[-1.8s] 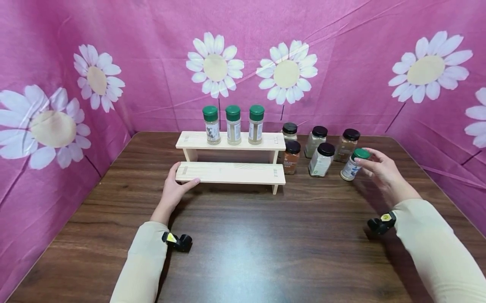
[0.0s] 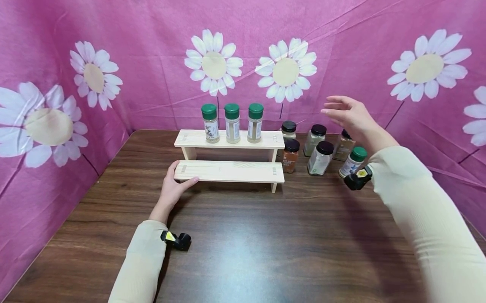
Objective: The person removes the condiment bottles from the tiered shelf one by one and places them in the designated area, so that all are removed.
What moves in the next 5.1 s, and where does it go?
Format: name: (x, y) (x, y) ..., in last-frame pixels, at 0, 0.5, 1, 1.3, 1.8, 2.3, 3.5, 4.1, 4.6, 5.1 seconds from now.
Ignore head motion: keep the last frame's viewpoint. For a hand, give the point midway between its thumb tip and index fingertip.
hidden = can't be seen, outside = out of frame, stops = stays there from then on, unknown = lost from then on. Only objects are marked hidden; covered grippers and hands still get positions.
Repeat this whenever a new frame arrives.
green-lidded spice bottle: (255, 123) (255, 123) (255, 123) (255, 123) (256, 123) (256, 123) (279, 136) (296, 154) (301, 167) (297, 173)
right hand: (331, 104) (297, 104) (273, 111) (265, 114) (258, 117) (258, 117) (281, 130) (300, 151) (305, 165) (301, 171)

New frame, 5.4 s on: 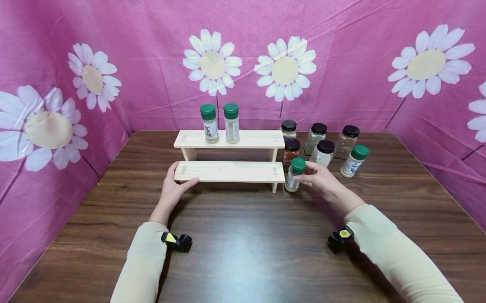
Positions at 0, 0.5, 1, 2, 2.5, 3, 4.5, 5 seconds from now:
right hand: (299, 174) (297, 176) (297, 175) (298, 157) (290, 140) (281, 126) (238, 117) (232, 118)

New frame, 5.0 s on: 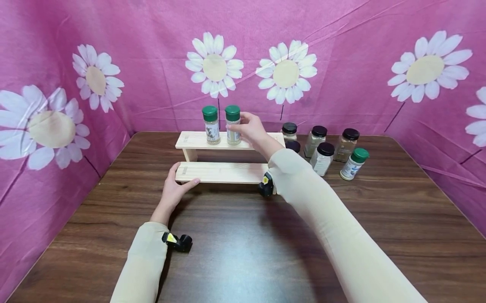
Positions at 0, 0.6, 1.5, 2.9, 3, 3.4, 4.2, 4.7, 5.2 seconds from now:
green-lidded spice bottle: (233, 125) (234, 128) (261, 134) (335, 150) (336, 158) (334, 169) (333, 177) stops
right hand: (233, 120) (234, 120) (262, 127) (343, 146) (342, 154) (340, 166) (340, 175) (338, 178) (338, 179)

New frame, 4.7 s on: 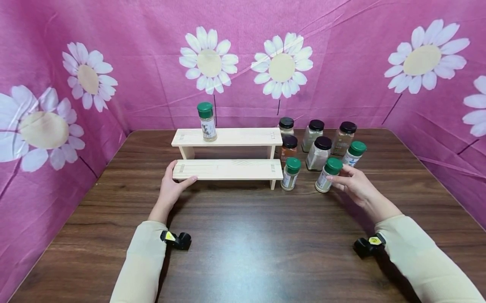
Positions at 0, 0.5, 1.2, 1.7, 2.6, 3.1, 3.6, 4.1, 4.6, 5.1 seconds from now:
right hand: (336, 172) (335, 173) (338, 163) (342, 146) (314, 116) (298, 109) (274, 109) (250, 113) (229, 114) (216, 118)

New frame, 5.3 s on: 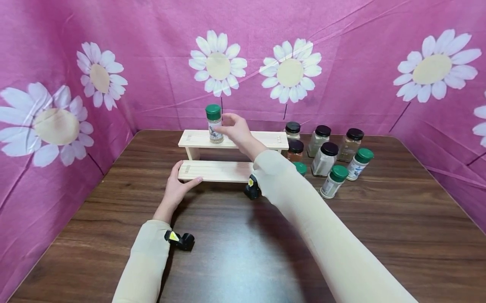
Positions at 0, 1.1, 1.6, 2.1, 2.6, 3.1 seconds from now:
green-lidded spice bottle with dark label print: (215, 124) (214, 126) (222, 123) (240, 124) (264, 127) (298, 131)
right hand: (220, 120) (213, 119) (222, 117) (240, 118) (264, 122) (299, 123)

